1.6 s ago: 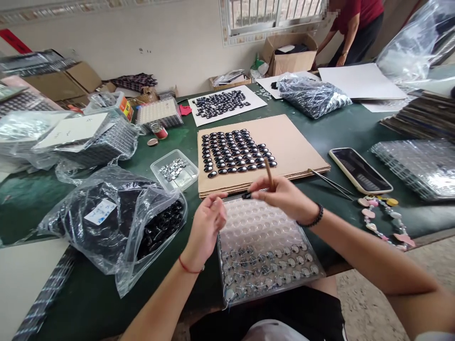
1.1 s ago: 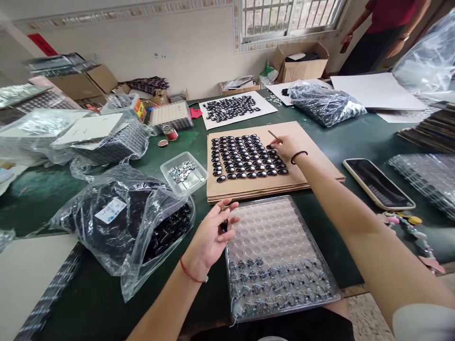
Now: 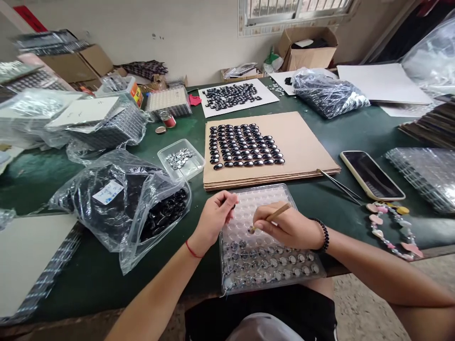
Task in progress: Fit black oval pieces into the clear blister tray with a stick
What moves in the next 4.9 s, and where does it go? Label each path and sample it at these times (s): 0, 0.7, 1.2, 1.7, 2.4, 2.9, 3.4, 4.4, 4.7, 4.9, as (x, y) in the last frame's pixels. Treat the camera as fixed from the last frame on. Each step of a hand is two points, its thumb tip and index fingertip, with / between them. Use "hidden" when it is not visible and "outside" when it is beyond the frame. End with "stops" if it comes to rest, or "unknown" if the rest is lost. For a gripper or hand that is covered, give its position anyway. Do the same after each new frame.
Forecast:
wooden picker stick: (272, 216) (295, 202) (310, 195) (293, 202) (281, 219) (282, 220) (275, 232) (258, 199) (248, 199) (234, 204)
black oval piece: hidden hidden hidden (235, 208) (243, 211) (244, 211) (243, 210) (242, 207) stops
silver rhinestone: (252, 229) (255, 203) (258, 198) (249, 203) (247, 209) (249, 209) (247, 209) (244, 208) (244, 208) hidden
left hand: (238, 197)/(237, 205) (238, 198)/(240, 204) (220, 188)/(224, 184) (249, 208)/(245, 210) (253, 216)/(253, 207) (254, 218)/(253, 207) (248, 209)/(252, 207) (183, 196)/(182, 202) (184, 193)/(182, 193) (187, 188)/(183, 187)
right hand: (256, 225)/(258, 232) (270, 202)/(268, 209) (286, 195)/(277, 200) (270, 204)/(266, 207) (259, 217)/(258, 220) (260, 217)/(259, 220) (254, 223)/(255, 224) (257, 207)/(250, 205) (251, 204)/(247, 203) (245, 208)/(243, 208)

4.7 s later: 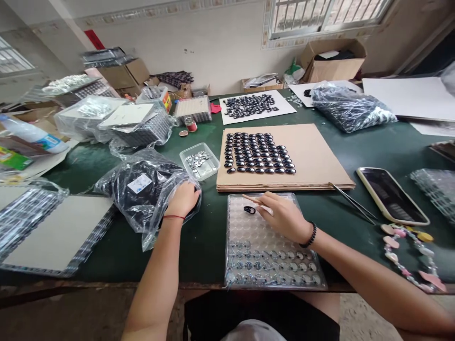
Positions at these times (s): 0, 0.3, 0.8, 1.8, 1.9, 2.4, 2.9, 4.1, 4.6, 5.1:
wooden picker stick: (256, 202) (242, 205) (300, 131) (284, 175) (273, 204) (264, 221) (282, 201) (268, 204) (280, 195) (295, 199)
black oval piece: (250, 209) (247, 208) (295, 139) hidden hidden hidden hidden hidden hidden hidden
black oval piece: hidden hidden (186, 172) (224, 185) (225, 186) (229, 188) (229, 199) (238, 205) (239, 205) (207, 177)
silver rhinestone: hidden hidden hidden hidden hidden (247, 231) (257, 205) hidden hidden (258, 202)
left hand: (199, 190)/(197, 190) (202, 186)/(199, 185) (194, 175)/(194, 174) (226, 191)/(228, 180) (227, 192)/(230, 177) (231, 194)/(230, 190) (234, 189)/(233, 191) (249, 204)/(246, 206) (252, 206)/(254, 199) (215, 175)/(215, 170)
right hand: (258, 207)/(255, 206) (253, 210)/(251, 210) (295, 142)/(295, 141) (277, 170)/(270, 183) (267, 205)/(267, 216) (250, 227)/(251, 234) (267, 201)/(264, 207) (259, 205)/(260, 208) (270, 197)/(265, 204) (278, 198)/(271, 203)

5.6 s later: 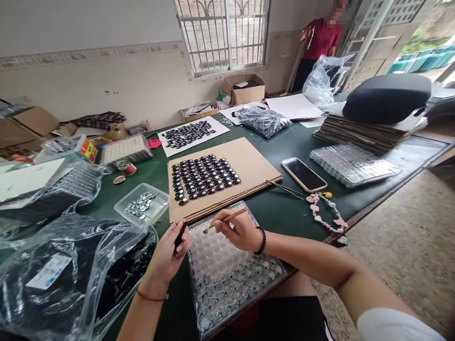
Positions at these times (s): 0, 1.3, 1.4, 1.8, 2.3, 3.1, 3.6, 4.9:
wooden picker stick: (227, 219) (234, 220) (235, 219) (230, 230) (231, 234) (230, 236) (229, 234) (214, 214)
black oval piece: (181, 234) (192, 238) (195, 242) (204, 243) (205, 244) (204, 246) (207, 242) (203, 238)
silver rhinestone: (205, 231) (206, 234) (206, 234) (205, 239) (205, 243) (205, 245) (210, 241) hidden
left hand: (186, 223)/(189, 222) (204, 233)/(200, 237) (209, 237)/(203, 239) (216, 244)/(215, 240) (214, 242)/(215, 246) (217, 246)/(215, 248) (217, 245)/(217, 235) (211, 241)/(212, 229)
right hand: (217, 223)/(215, 229) (220, 227)/(217, 231) (221, 227)/(218, 231) (215, 236)/(214, 240) (216, 239)/(214, 244) (216, 241)/(214, 246) (214, 241)/(215, 245) (209, 235)/(213, 228)

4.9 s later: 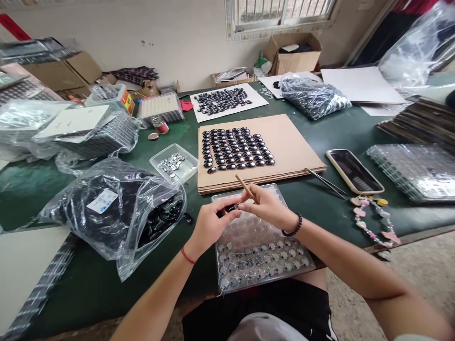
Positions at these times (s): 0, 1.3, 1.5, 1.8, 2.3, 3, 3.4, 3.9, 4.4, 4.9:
wooden picker stick: (246, 187) (263, 119) (240, 205) (251, 209) (270, 196) (251, 205) (255, 209) (265, 199) (267, 210) (262, 213)
black oval piece: hidden (210, 195) (212, 203) (216, 203) (222, 211) hidden hidden (216, 207) (231, 208) (233, 210)
silver rhinestone: hidden hidden hidden (230, 230) (236, 204) hidden hidden (237, 198) (236, 207) (237, 210)
left hand: (240, 212)/(240, 201) (216, 196)/(218, 186) (213, 192)/(219, 186) (218, 194)/(223, 197) (237, 208)/(239, 200) (233, 209)/(238, 198) (234, 209)/(239, 199) (229, 201)/(228, 203) (242, 214)/(238, 205) (243, 214)/(241, 206)
right hand: (238, 206)/(242, 201) (257, 122)/(251, 133) (229, 214)/(232, 222) (235, 219)/(235, 226) (251, 202)/(247, 207) (241, 208)/(240, 212) (241, 211)/(240, 213) (247, 201)/(246, 202) (246, 211)/(245, 213) (245, 213)/(244, 215)

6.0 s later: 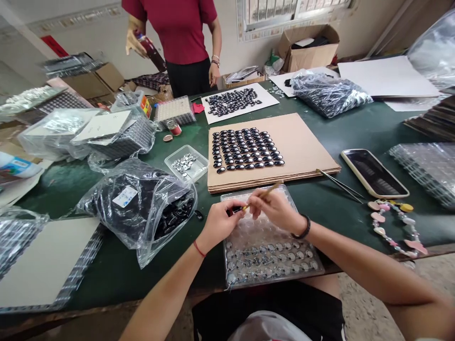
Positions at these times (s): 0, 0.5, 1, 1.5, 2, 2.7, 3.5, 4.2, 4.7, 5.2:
wooden picker stick: (262, 196) (252, 188) (280, 111) (263, 119) (282, 140) (235, 243) (262, 204) (271, 187) (275, 194) (280, 194)
black oval piece: (236, 209) (241, 209) (270, 127) hidden hidden hidden hidden hidden hidden hidden
black oval piece: hidden (231, 214) (224, 203) (223, 200) (222, 197) (223, 203) (228, 207) hidden hidden hidden
left hand: (245, 211)/(247, 206) (250, 213)/(249, 204) (227, 212)/(227, 196) (226, 207)/(223, 195) (229, 201)/(229, 187) (227, 196)/(229, 186) (240, 201)/(239, 214) (230, 197)/(230, 209) (242, 204)/(240, 197) (216, 191)/(214, 180)
right hand: (251, 198)/(250, 208) (245, 209)/(243, 202) (273, 128)/(272, 127) (264, 128)/(263, 128) (274, 143)/(266, 154) (225, 248)/(226, 252) (249, 205)/(247, 207) (263, 189)/(258, 194) (269, 194)/(262, 196) (272, 195)/(264, 195)

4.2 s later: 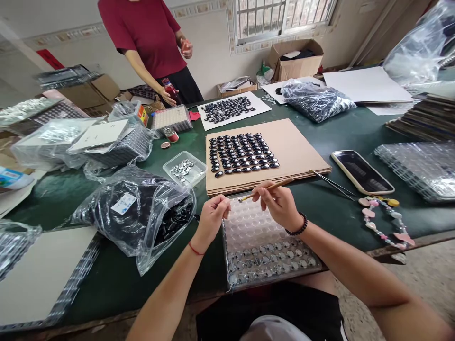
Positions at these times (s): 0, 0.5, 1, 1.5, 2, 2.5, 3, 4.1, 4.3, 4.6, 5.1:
wooden picker stick: (267, 189) (271, 194) (275, 194) (276, 194) (270, 197) (265, 201) (260, 208) (266, 187) (248, 194) (246, 195) (244, 207)
black oval piece: hidden hidden hidden (239, 215) (235, 211) (236, 209) (238, 208) (234, 202) (236, 202) (239, 204) (237, 213)
left hand: (229, 200)/(229, 212) (240, 206)/(239, 200) (215, 196)/(213, 185) (243, 207)/(243, 205) (247, 211)/(246, 212) (247, 211)/(243, 208) (246, 211)/(244, 204) (239, 204)/(240, 201) (239, 202)/(240, 199) (246, 209)/(243, 200) (250, 218)/(252, 204)
right hand: (260, 191)/(256, 196) (265, 194)/(260, 197) (268, 195)/(261, 196) (266, 196)/(260, 197) (260, 199)/(256, 201) (254, 204)/(252, 207) (250, 210)/(249, 212) (259, 184)/(259, 200) (248, 201)/(247, 198) (244, 205)/(244, 204) (245, 212)/(234, 207)

